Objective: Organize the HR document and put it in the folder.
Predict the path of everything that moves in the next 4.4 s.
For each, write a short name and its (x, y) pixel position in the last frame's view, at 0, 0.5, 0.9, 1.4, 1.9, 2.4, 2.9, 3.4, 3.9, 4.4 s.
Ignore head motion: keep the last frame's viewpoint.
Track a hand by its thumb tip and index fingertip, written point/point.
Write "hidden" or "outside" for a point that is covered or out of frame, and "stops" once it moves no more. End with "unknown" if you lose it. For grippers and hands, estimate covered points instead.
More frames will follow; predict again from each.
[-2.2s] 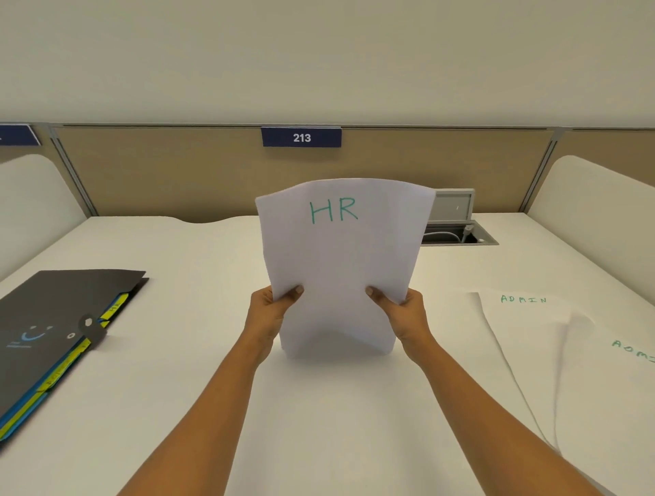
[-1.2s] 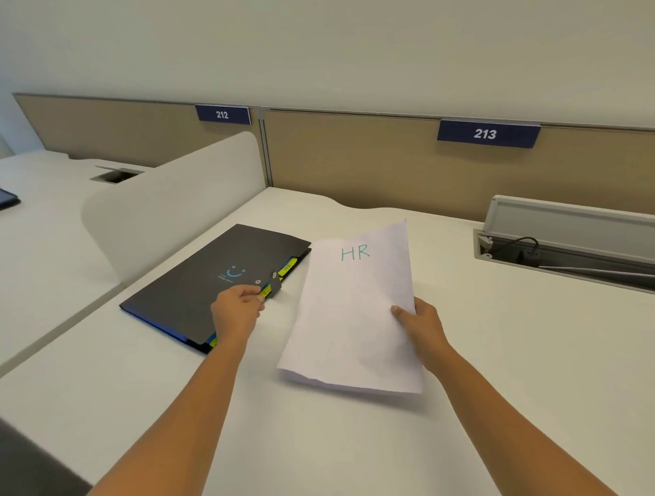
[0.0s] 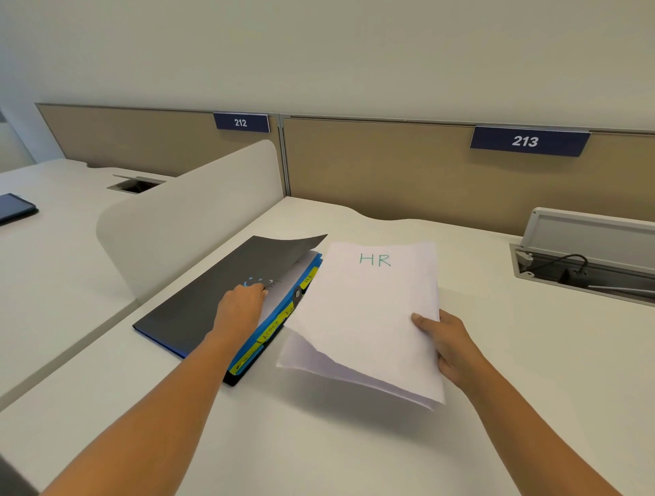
white paper sheets marked HR: (370, 320) (356, 324) (360, 323) (362, 336) (334, 290) (311, 306) (280, 309) (285, 310) (281, 293) (287, 277)
left hand: (261, 284)/(255, 295) (263, 279)/(260, 283) (261, 289)/(272, 262) (257, 284)/(268, 253) (259, 281)/(269, 257) (254, 278)/(269, 267) (254, 286)/(269, 272) (255, 282)/(272, 263) stops
right hand: (411, 317)/(406, 311) (391, 303)/(385, 299) (391, 294)/(384, 291) (392, 299)/(384, 296) (375, 285)/(371, 279) (361, 293)/(355, 284) (287, 302)/(292, 292) (318, 337)/(295, 310) (288, 299)/(265, 292) (268, 299)/(261, 280)

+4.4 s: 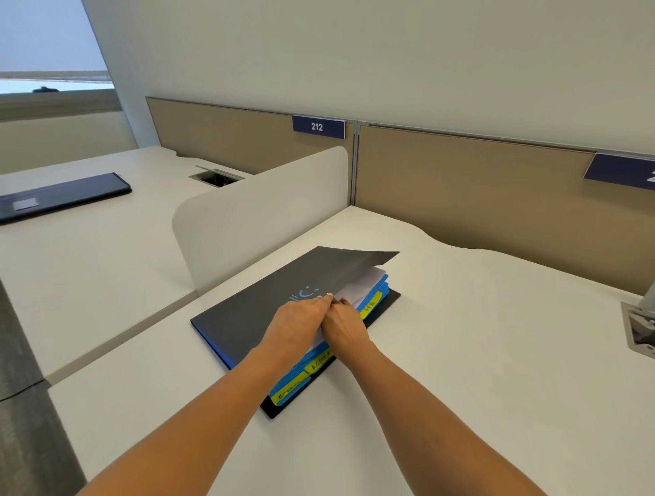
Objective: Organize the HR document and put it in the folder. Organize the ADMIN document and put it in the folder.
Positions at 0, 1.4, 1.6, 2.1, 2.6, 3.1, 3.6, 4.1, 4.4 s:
left hand: (326, 310)/(333, 277) (326, 335)/(331, 313) (327, 343)/(327, 322) (437, 431)/(418, 395) outside outside outside outside outside
right hand: (320, 317)/(316, 294) (362, 387)/(354, 363) (372, 378)/(361, 337) (454, 438)/(460, 403) outside unknown

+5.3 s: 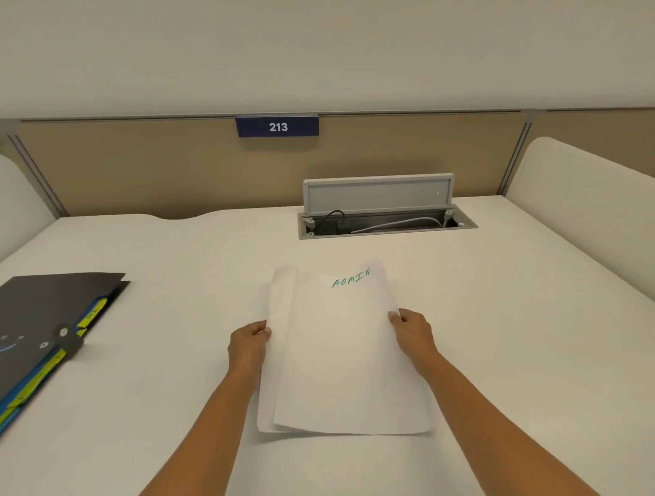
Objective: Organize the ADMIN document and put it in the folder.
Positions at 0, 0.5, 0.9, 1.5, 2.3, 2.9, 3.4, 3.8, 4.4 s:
white paper sheets marked ADMIN: (340, 350) (314, 321) (299, 241) (287, 262) (156, 324) (127, 335) (122, 342) (122, 332) (70, 318)
black expanding folder with smiley: (39, 327) (39, 327) (39, 327) (39, 327) (39, 327) (39, 327) outside outside outside
left hand: (267, 330)/(271, 322) (266, 304)/(267, 292) (239, 258)/(243, 255) (238, 295)/(245, 287) outside/(1, 349) (19, 385)/outside outside outside outside
right hand: (394, 313)/(398, 328) (358, 299)/(374, 296) (341, 261)/(344, 262) (330, 282)/(331, 281) (218, 317)/(216, 310) (193, 323)/(195, 315) (190, 328)/(192, 321) (191, 322)/(190, 318) (175, 301)/(172, 303)

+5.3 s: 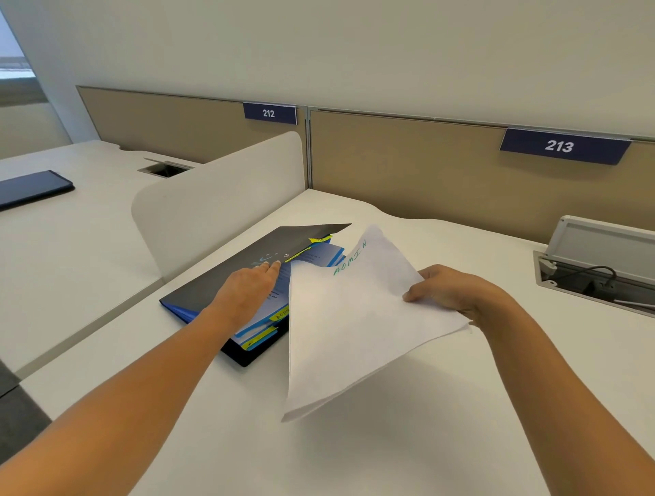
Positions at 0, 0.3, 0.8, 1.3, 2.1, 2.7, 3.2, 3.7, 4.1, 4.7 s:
white paper sheets marked ADMIN: (356, 315) (334, 294) (305, 308) (302, 310) (288, 298) (290, 301) (293, 290) (297, 295) (297, 295) (299, 288)
black expanding folder with smiley: (251, 279) (252, 279) (254, 278) (255, 281) (260, 286) stops
left hand: (257, 279)/(280, 246) (265, 280)/(281, 250) (256, 279)/(280, 252) (256, 280)/(278, 253) (269, 286)/(283, 255) (265, 286)/(282, 258) (272, 293)/(283, 260) (265, 291)/(284, 259) (268, 296)/(286, 262) (269, 293)/(284, 257)
right hand: (405, 298)/(400, 297) (389, 296)/(384, 293) (337, 289)/(320, 302) (354, 321)/(329, 313) (295, 299)/(281, 284) (310, 304)/(297, 291) (291, 300)/(283, 280) (314, 309)/(316, 285) (309, 321)/(305, 321) (287, 310)/(280, 291)

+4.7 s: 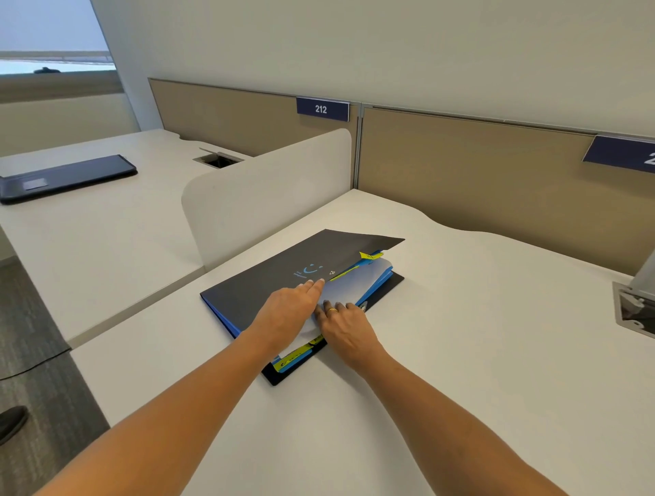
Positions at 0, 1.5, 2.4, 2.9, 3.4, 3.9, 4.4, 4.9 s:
white paper sheets marked ADMIN: (336, 295) (338, 300) (337, 308) (340, 298) stops
left hand: (305, 296)/(324, 261) (274, 338)/(303, 302) (304, 305)/(315, 294) (311, 286)/(319, 265) (315, 294)/(322, 273) stops
right hand: (321, 316)/(316, 295) (309, 326)/(305, 301) (376, 331)/(368, 329) (351, 302)/(366, 301) (355, 305)/(363, 290) (333, 327)/(331, 318) (346, 303)/(351, 302) (346, 302)/(349, 301)

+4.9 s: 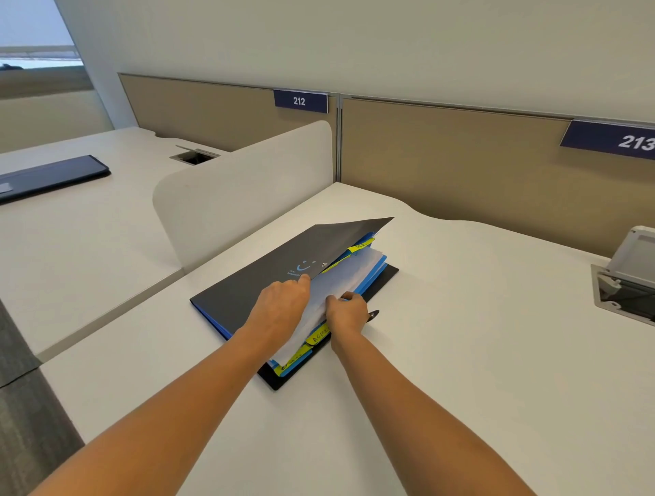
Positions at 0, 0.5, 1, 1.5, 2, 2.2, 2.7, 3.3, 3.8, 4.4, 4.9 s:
white paper sheets marked ADMIN: (325, 292) (332, 295) (331, 289) (336, 290) (334, 306) (334, 306) hidden hidden hidden hidden hidden
black expanding folder with smiley: (289, 285) (288, 284) (293, 288) (294, 288) (292, 290) (295, 293) (312, 307) (477, 403) (548, 445) (539, 440) (540, 443)
left hand: (299, 292)/(303, 271) (297, 285)/(304, 264) (301, 288)/(307, 267) (312, 297)/(312, 277) (306, 306)/(313, 287) (311, 322)/(316, 303) (352, 366)/(343, 359) (550, 444)/(505, 366) outside/(584, 417) outside/(579, 417) outside/(581, 418)
right hand: (330, 299)/(333, 297) (352, 309)/(345, 311) (327, 299)/(323, 306) (331, 299)/(334, 297) (354, 301)/(359, 286) (358, 309)/(371, 298) (402, 325)/(412, 310) (621, 407)/(618, 386) (654, 458)/(648, 441) (630, 467)/(631, 439) (628, 474)/(629, 458)

